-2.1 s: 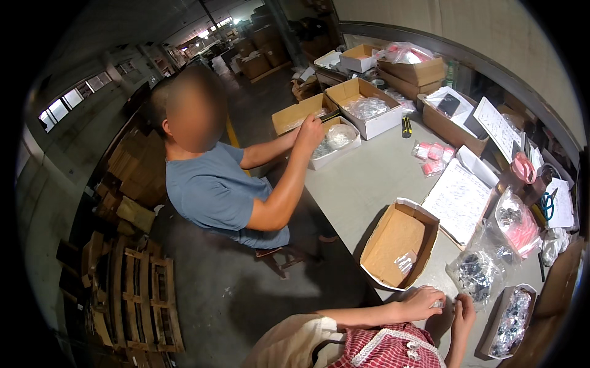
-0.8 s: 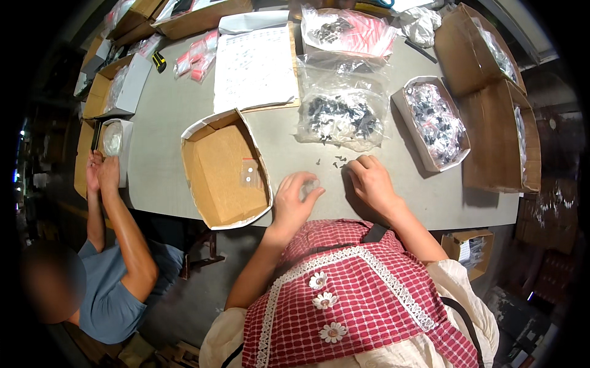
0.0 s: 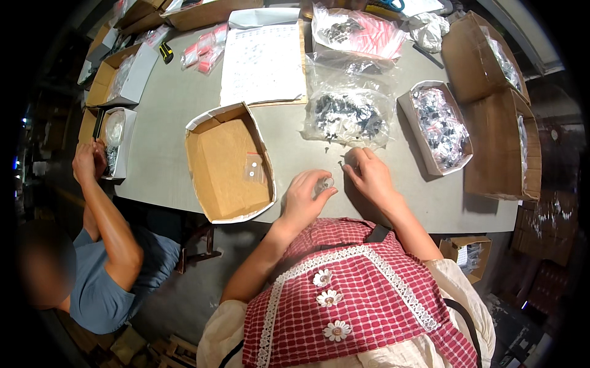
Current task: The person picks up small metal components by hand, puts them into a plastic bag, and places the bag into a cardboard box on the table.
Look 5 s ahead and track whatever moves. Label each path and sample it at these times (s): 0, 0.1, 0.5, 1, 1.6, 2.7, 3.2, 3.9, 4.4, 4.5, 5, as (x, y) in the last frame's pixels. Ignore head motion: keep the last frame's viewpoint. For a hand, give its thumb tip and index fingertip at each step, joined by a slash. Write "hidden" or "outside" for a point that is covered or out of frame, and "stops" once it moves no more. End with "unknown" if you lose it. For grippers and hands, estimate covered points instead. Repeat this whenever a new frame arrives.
small clear zip bag: (323, 186) (322, 186) (324, 187) (323, 191) (302, 186) (338, 183) (338, 184) (334, 199) hidden hidden hidden
small clear zip bag: (254, 167) (254, 167) (254, 167) (254, 167) (254, 167) (254, 167) (254, 167) (254, 167) (261, 163) (263, 162) (271, 157)
left hand: (332, 189)/(327, 177) (331, 190)/(327, 178) (332, 191)/(328, 179) (330, 191)/(328, 177) (314, 183)/(318, 175) (327, 190)/(329, 178) (327, 192)/(328, 179) (330, 194)/(326, 192) (278, 160)/(271, 159) (254, 155)/(244, 152) (265, 162)/(263, 160)
right hand: (349, 168)/(352, 159) (350, 168)/(352, 161) (351, 180)/(349, 173) (337, 190)/(335, 184) (350, 177)/(347, 173) (354, 182)/(348, 173) (353, 181)/(351, 174) (339, 198)/(340, 194) (399, 161)/(396, 160) (422, 153)/(419, 147) (336, 173)/(334, 160)

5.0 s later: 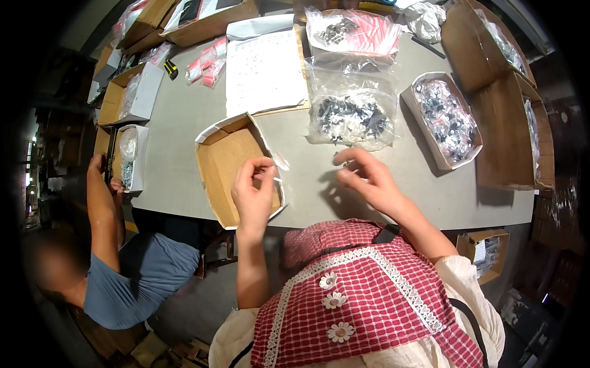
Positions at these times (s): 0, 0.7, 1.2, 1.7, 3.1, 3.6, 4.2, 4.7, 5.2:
small clear zip bag: (277, 164) (327, 197) (335, 205) (339, 192) (331, 186) (326, 181) (330, 178) (353, 175) (342, 189)
left hand: (272, 169)/(269, 167) (322, 194)/(321, 191) (335, 204)/(332, 207) (339, 198)/(335, 186) (339, 190)/(333, 172) (333, 186)/(328, 170) (332, 186)/(327, 167) (334, 185)/(328, 167) (339, 179)/(336, 179)
right hand: (341, 176)/(338, 163) (334, 195)/(341, 197) (338, 210)/(349, 213) (351, 192)/(355, 193) (346, 181)/(343, 175) (344, 162)/(343, 157) (343, 176)/(337, 166) (360, 163)/(360, 163) (352, 173)/(352, 168)

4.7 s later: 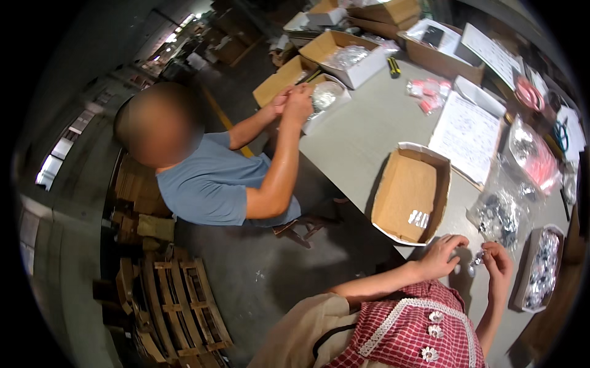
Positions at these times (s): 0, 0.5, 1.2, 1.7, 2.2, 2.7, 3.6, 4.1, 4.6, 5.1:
small clear zip bag: (478, 260) (468, 263) (466, 265) (466, 261) (485, 251) (489, 258) hidden hidden hidden hidden
small clear zip bag: (419, 219) (419, 219) (419, 219) (419, 219) (419, 219) (418, 218) (463, 247) (461, 263) (468, 275) (463, 275)
left hand: (457, 258)/(465, 242) (468, 256)/(465, 255) (466, 261)/(462, 259) (467, 248)/(464, 249) (419, 217)/(411, 203) (405, 211)/(398, 205) (454, 242)/(450, 239) (457, 256)/(454, 249) (468, 273)/(459, 275) (462, 271)/(457, 276)
right hand: (485, 256)/(484, 256) (478, 258)/(480, 255) (470, 264)/(471, 271) (469, 261)/(469, 262) (493, 256)/(484, 258) (496, 264)/(485, 263) (465, 253)/(466, 243) (462, 270)/(463, 272) (462, 278)/(466, 283) (468, 273)/(465, 281)

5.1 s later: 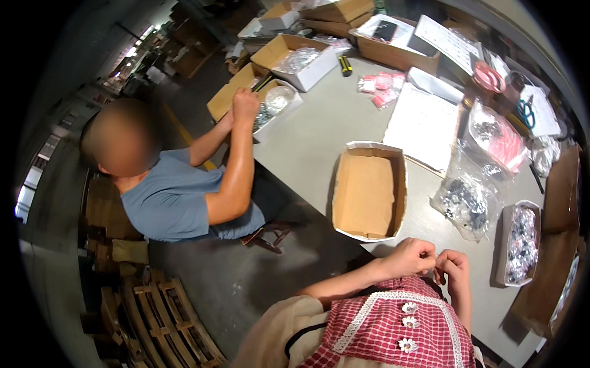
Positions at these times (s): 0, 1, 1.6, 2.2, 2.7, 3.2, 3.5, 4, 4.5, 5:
small clear zip bag: (433, 264) (435, 254) (442, 256) (440, 253) (423, 245) (421, 245) (419, 244) (416, 244) (418, 244) (422, 248)
left hand: (433, 260)/(428, 265) (439, 265)/(438, 252) (443, 260)/(440, 262) (428, 248)/(434, 236) (432, 254)/(421, 248) (430, 252)/(416, 247) (426, 248)/(415, 246) (425, 246)/(413, 244) (427, 248)/(417, 246) (432, 252)/(423, 249)
right hand: (439, 261)/(438, 269) (443, 260)/(449, 254) (439, 262)/(447, 259) (447, 262)/(449, 259) (445, 249)/(442, 238) (434, 244)/(442, 223) (450, 251)/(461, 231) (450, 248)/(451, 239) (447, 251)/(451, 244) (452, 245)/(456, 233)

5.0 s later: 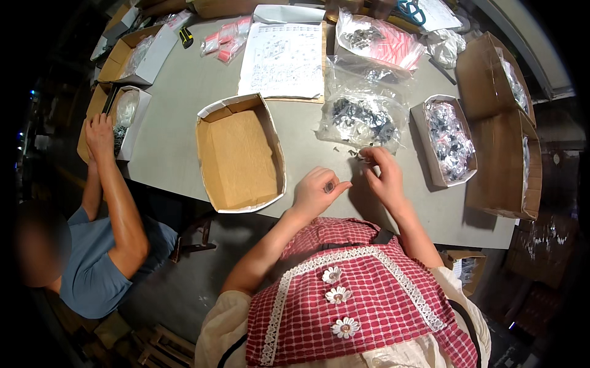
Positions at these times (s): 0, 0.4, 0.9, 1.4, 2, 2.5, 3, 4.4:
small clear zip bag: (329, 187) (326, 186) (328, 187) (340, 180) (344, 177) (350, 178) (359, 173) (345, 189)
left hand: (345, 185)/(333, 186) (345, 184)/(333, 185) (341, 188)/(333, 181) (352, 190)/(344, 178) (344, 178)/(339, 178) (345, 178)/(341, 180) (349, 180)/(346, 174) (337, 186)/(336, 182)
right hand: (364, 168)/(363, 155) (360, 161)/(359, 155) (346, 189)/(337, 178) (355, 186)/(352, 178) (350, 182)/(353, 180) (360, 182)/(364, 187) (368, 174)/(368, 178) (355, 190)/(350, 172)

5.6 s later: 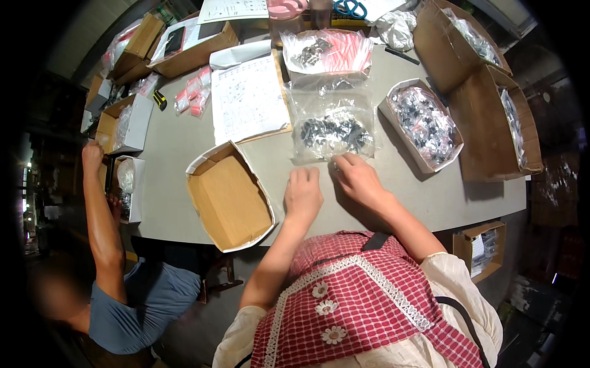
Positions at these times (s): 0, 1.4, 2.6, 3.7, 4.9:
large clear bag of black screws: (334, 132) (334, 127) (334, 122) (339, 140) (356, 171)
left hand: (318, 179)/(315, 173) (310, 166)/(306, 164) (324, 160)/(325, 154) (297, 131)/(296, 128) (304, 188)/(271, 151)
right hand: (339, 174)/(338, 164) (339, 152)/(333, 144) (349, 149)/(344, 135) (383, 130)/(383, 121) (418, 174)/(431, 125)

